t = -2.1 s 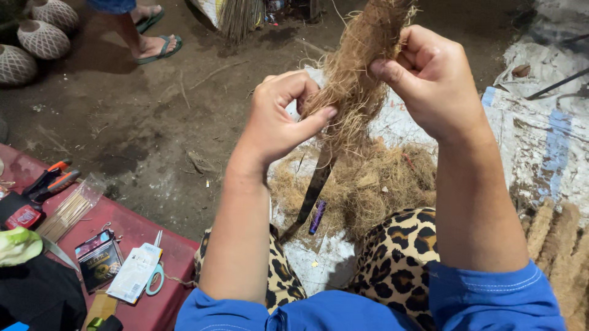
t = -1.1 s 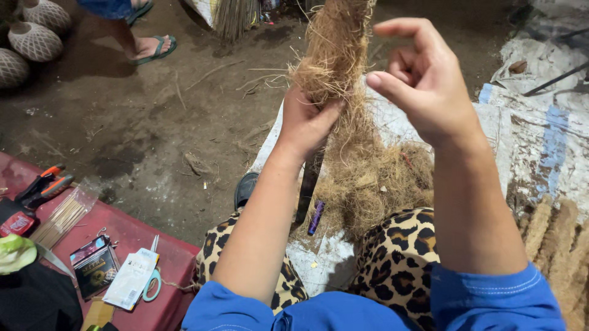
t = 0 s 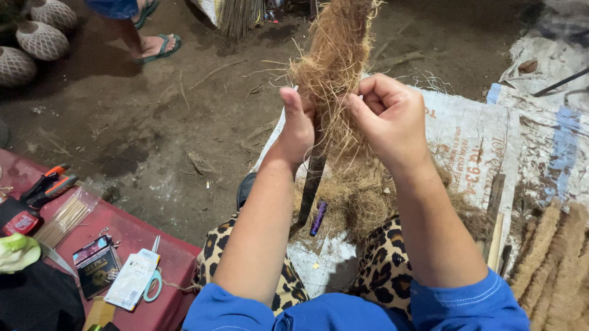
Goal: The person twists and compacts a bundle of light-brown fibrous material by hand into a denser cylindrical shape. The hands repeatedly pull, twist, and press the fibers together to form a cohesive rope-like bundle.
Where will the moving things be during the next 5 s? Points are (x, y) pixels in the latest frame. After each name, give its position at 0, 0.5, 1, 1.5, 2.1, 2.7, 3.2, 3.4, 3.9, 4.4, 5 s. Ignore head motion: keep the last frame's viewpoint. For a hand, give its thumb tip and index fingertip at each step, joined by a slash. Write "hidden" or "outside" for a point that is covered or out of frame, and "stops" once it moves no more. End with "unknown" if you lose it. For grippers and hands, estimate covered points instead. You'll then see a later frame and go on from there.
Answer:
stick wrapped in brown coconut fiber: (333, 90) (336, 84) (344, 85) (334, 98) (330, 95) (320, 93) (322, 89) (326, 91) (313, 81) (330, 71) (337, 87)
left hand: (284, 89)/(348, 84) (346, 85)/(347, 59) (361, 104)/(350, 59) (307, 77)/(271, 15) (362, 104)/(355, 70) (347, 95)/(352, 66) (355, 76)/(347, 65) (368, 80)/(349, 74) (292, 102)/(296, 62) (326, 82)/(332, 52) (314, 77)/(319, 53)
right hand: (350, 98)/(354, 102) (362, 92)/(370, 80) (349, 87)/(345, 72) (339, 107)/(331, 99) (342, 111)/(335, 102) (401, 54)/(414, 74) (376, 117)/(401, 144) (312, 130)/(336, 155) (267, 127)/(278, 131) (273, 112)/(297, 124) (293, 132)/(305, 128)

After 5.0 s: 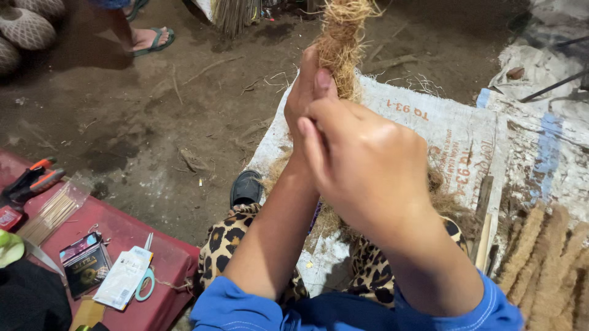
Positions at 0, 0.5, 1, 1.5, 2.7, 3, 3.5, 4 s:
stick wrapped in brown coconut fiber: (343, 83) (337, 92) (337, 94) (347, 98) (355, 114) (361, 118) (358, 109) (369, 116)
left hand: (321, 71)/(326, 49) (304, 68)/(328, 47) (309, 81)/(339, 56) (316, 71)/(350, 77) (331, 85)/(374, 97) (344, 88)/(386, 102) (334, 78)/(379, 91) (350, 92)/(392, 102)
right hand: (304, 124)/(316, 120) (403, 144)/(406, 131) (354, 10)/(357, 12) (367, 55)/(359, 54) outside outside (367, 10)/(365, 19) outside

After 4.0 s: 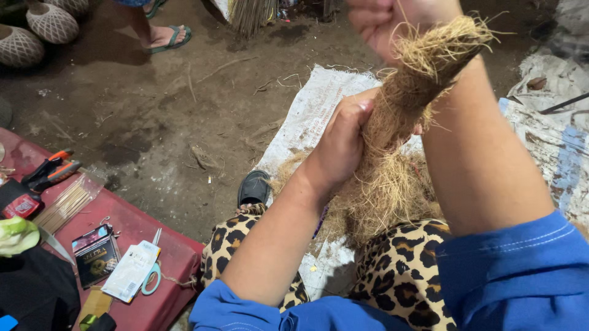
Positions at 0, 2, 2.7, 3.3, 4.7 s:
stick wrapped in brown coconut fiber: (387, 124) (388, 123) (354, 91) (355, 100) (420, 93)
left hand: (369, 99)/(411, 112) (375, 103)/(407, 118) (383, 97)/(382, 79) (397, 100)/(363, 73) (419, 107)/(396, 47)
right hand: outside outside (474, 97)/(470, 103) (309, 160)/(304, 149) (372, 111)/(376, 112)

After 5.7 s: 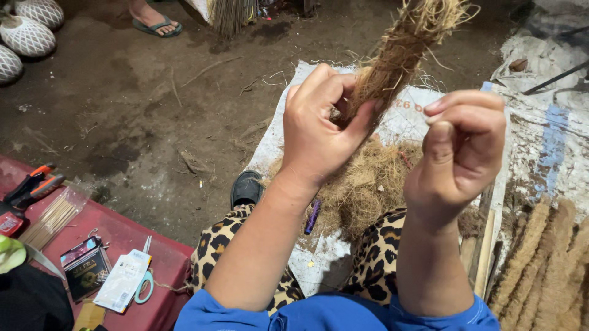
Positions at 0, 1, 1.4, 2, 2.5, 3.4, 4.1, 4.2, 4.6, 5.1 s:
stick wrapped in brown coconut fiber: (370, 97) (380, 70) (371, 101) (403, 113) (376, 105) (337, 110) (317, 131) (311, 141) (285, 158) (270, 153)
left hand: (382, 101)/(365, 90) (369, 93)/(358, 85) (390, 110)/(361, 90) (396, 108)/(394, 98) (379, 120)/(364, 87) (338, 122)/(345, 88) (304, 161)/(323, 136) (296, 171)/(317, 149) (267, 182)/(314, 122) (250, 169)/(282, 160)
right hand: (441, 115)/(439, 122) (355, 100)/(359, 107) (399, 108)/(396, 119) (446, 112)/(443, 115) (449, 103)/(441, 105) (356, 108)/(347, 95) (373, 51)/(363, 30) (375, 49)/(380, 39) (469, 39)/(444, 59) (476, 45)/(429, 64)

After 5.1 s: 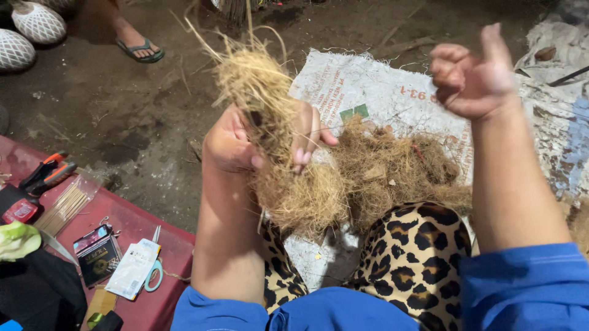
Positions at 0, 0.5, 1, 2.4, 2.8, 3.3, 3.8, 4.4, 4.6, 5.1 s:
stick wrapped in brown coconut fiber: (276, 147) (266, 138) (255, 146) (245, 149) (248, 149) (281, 142) (325, 103) (339, 83) (332, 77) (332, 79)
left hand: (255, 164)/(289, 154) (246, 156)/(278, 153) (217, 145)/(270, 157) (212, 141)/(258, 157) (201, 142)/(259, 154) (257, 148)/(301, 126) (328, 98)/(332, 56) (356, 77)/(344, 58) (347, 70)/(327, 55) (348, 83)/(336, 35)
right hand: (504, 31)/(450, 52) (391, 99)/(381, 95) (307, 126)/(295, 120) (343, 139)/(342, 140) (376, 133)/(374, 127) (330, 125)/(325, 128) (472, 79)/(449, 102) (436, 93)/(428, 111) (363, 122)/(361, 138) (366, 130)/(364, 143)

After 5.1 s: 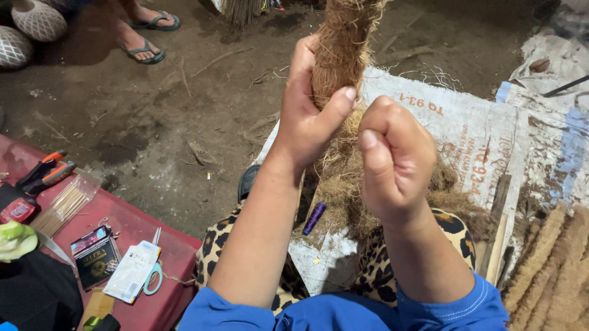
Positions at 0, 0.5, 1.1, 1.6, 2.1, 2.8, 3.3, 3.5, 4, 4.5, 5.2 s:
stick wrapped in brown coconut fiber: (335, 87) (331, 82) (351, 74) (381, 89) (380, 100) (376, 91) (383, 93) (394, 108) (396, 123) (380, 116) (303, 147)
left hand: (350, 91)/(339, 45) (361, 80)/(344, 40) (385, 82)/(341, 45) (372, 109)/(373, 48) (390, 112)/(383, 63) (398, 111)/(370, 74) (398, 108)/(381, 74) (392, 135)/(392, 87) (398, 128)/(389, 82) (384, 126)/(375, 108) (286, 163)/(316, 142)
right hand: (369, 137)/(367, 150) (434, 109)/(420, 136) (328, 129)/(332, 129) (390, 109)/(386, 121) (447, 113)/(431, 132) (385, 125)/(382, 133) (401, 126)/(395, 143) (429, 113)/(421, 134) (461, 116)/(448, 138) (458, 109)/(443, 114) (355, 146)/(358, 118)

